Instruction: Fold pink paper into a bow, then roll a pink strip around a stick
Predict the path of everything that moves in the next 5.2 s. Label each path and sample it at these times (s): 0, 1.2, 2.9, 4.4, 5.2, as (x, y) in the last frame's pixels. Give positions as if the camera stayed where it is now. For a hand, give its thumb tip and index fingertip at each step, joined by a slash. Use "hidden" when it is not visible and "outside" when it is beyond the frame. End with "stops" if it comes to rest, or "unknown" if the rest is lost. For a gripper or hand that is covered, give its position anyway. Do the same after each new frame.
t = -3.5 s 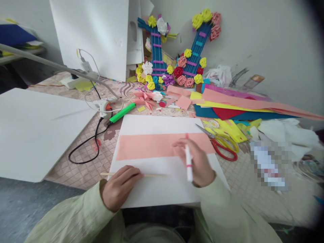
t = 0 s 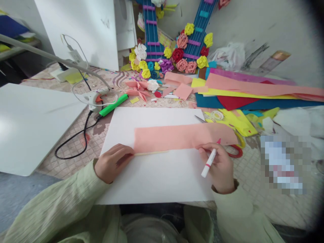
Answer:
pink paper strip: (183, 137) (183, 137) (156, 138) (168, 133) (168, 133)
thin wooden stick: (138, 154) (137, 154) (121, 160) (142, 174) (171, 128)
white marker with red tip: (211, 160) (209, 161) (181, 161) (177, 182) (229, 121)
white cap of red marker: (152, 100) (152, 100) (152, 100) hidden (158, 126)
left hand: (132, 156)/(135, 154) (132, 155)/(135, 152) (119, 163)/(123, 162) (159, 100)/(159, 95) (158, 128)/(161, 126)
right hand: (200, 152)/(203, 149) (200, 152)/(202, 150) (180, 156)/(172, 143) (174, 183)/(172, 179) (216, 117)/(203, 116)

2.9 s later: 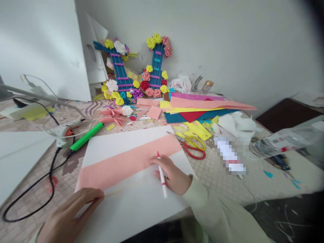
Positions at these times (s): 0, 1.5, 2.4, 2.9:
pink paper strip: (136, 161) (146, 154) stops
thin wooden stick: (101, 196) (127, 205) (148, 148) (148, 147)
white marker with red tip: (162, 177) (162, 200) (187, 134) (192, 160)
white cap of red marker: (130, 124) hidden (134, 151) (151, 168)
left hand: (98, 201)/(103, 197) (135, 124)/(134, 120) (133, 153)/(136, 150) (152, 173)/(154, 168)
right hand: (158, 172)/(149, 162) (157, 201)/(155, 198) (176, 134)/(169, 134) (178, 165)/(178, 165)

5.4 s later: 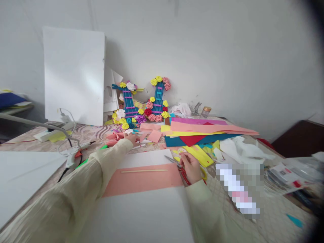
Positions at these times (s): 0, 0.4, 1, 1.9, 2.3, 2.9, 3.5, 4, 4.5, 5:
pink paper strip: (142, 180) (142, 180) (142, 180) (142, 180) (142, 180) (141, 180) (118, 180) stops
thin wooden stick: (144, 171) (144, 171) (144, 171) (144, 171) (144, 171) (145, 171) (139, 194) (142, 199) (143, 202) (149, 194)
white marker with blue tip and purple band: hidden hidden (158, 157) (209, 163) (209, 159) (188, 180) (180, 186) (182, 195) (187, 191) (184, 187)
right hand: (182, 154)/(180, 156) (183, 154)/(181, 155) (171, 163)/(168, 158) (204, 159)/(200, 165) (203, 153)/(199, 154) (180, 179)/(175, 172) (169, 187)/(163, 176) (171, 196)/(169, 186) (174, 196)/(175, 187) (174, 192)/(173, 182)

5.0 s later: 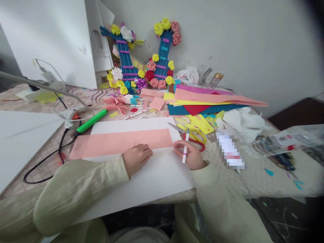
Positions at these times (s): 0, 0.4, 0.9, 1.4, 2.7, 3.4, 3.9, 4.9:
thin wooden stick: (153, 152) (155, 151) (159, 146) (158, 142) (157, 139) stops
white marker with blue tip and purple band: (186, 147) (190, 134) (184, 133) (177, 133) (177, 135) (177, 134) (177, 134) (185, 135)
left hand: (147, 156)/(150, 157) (146, 154)/(149, 154) (154, 151)/(155, 153) (154, 149)/(155, 152) stops
right hand: (176, 151)/(176, 144) (179, 132)/(179, 127) (175, 133)/(175, 129) (169, 139)/(168, 135) (169, 140)/(168, 136) (170, 140)/(168, 135) (169, 140)/(168, 135) (176, 136)/(176, 136)

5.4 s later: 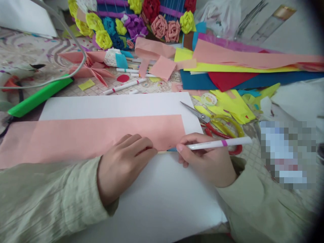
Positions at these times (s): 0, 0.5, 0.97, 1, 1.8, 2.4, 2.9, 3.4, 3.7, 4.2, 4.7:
thin wooden stick: (158, 153) (159, 153) (159, 152) (159, 152) (158, 151) (158, 150) (158, 150) (160, 151) (159, 152) (140, 157) (132, 158)
white marker with blue tip and purple band: (212, 144) (210, 145) (211, 139) (211, 139) (208, 141) (208, 141) (216, 135) (249, 125) (243, 124) (241, 124) (237, 124)
left hand: (153, 155)/(158, 156) (154, 155)/(157, 157) (153, 154)/(157, 157) (154, 154)/(157, 157) (154, 155)/(158, 155) (155, 154)/(158, 155) (153, 154)/(158, 155) (154, 155)/(159, 157) (153, 155)/(158, 157) (128, 166)/(140, 163) (117, 163)/(130, 161)
right hand: (177, 148)/(178, 148) (178, 147)/(179, 149) (177, 143)/(179, 146) (177, 143)/(178, 146) (175, 145)/(176, 147) (176, 145)/(176, 147) (189, 134)/(189, 137) (215, 116)/(215, 121) (214, 115)/(213, 120) (211, 117)/(209, 121) (208, 117)/(207, 122)

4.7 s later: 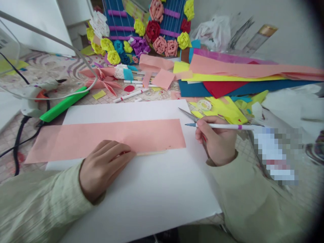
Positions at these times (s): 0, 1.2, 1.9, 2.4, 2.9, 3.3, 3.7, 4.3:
white marker with blue tip and purple band: (223, 126) (219, 127) (219, 127) (185, 136) (177, 143) (177, 145) (177, 144) (211, 122)
right hand: (200, 121)/(199, 124) (196, 123)/(196, 125) (196, 122)/(197, 124) (158, 138)/(161, 140) (151, 147)/(153, 150) (151, 147)/(153, 152) (151, 148)/(152, 151) (198, 115)/(197, 120)

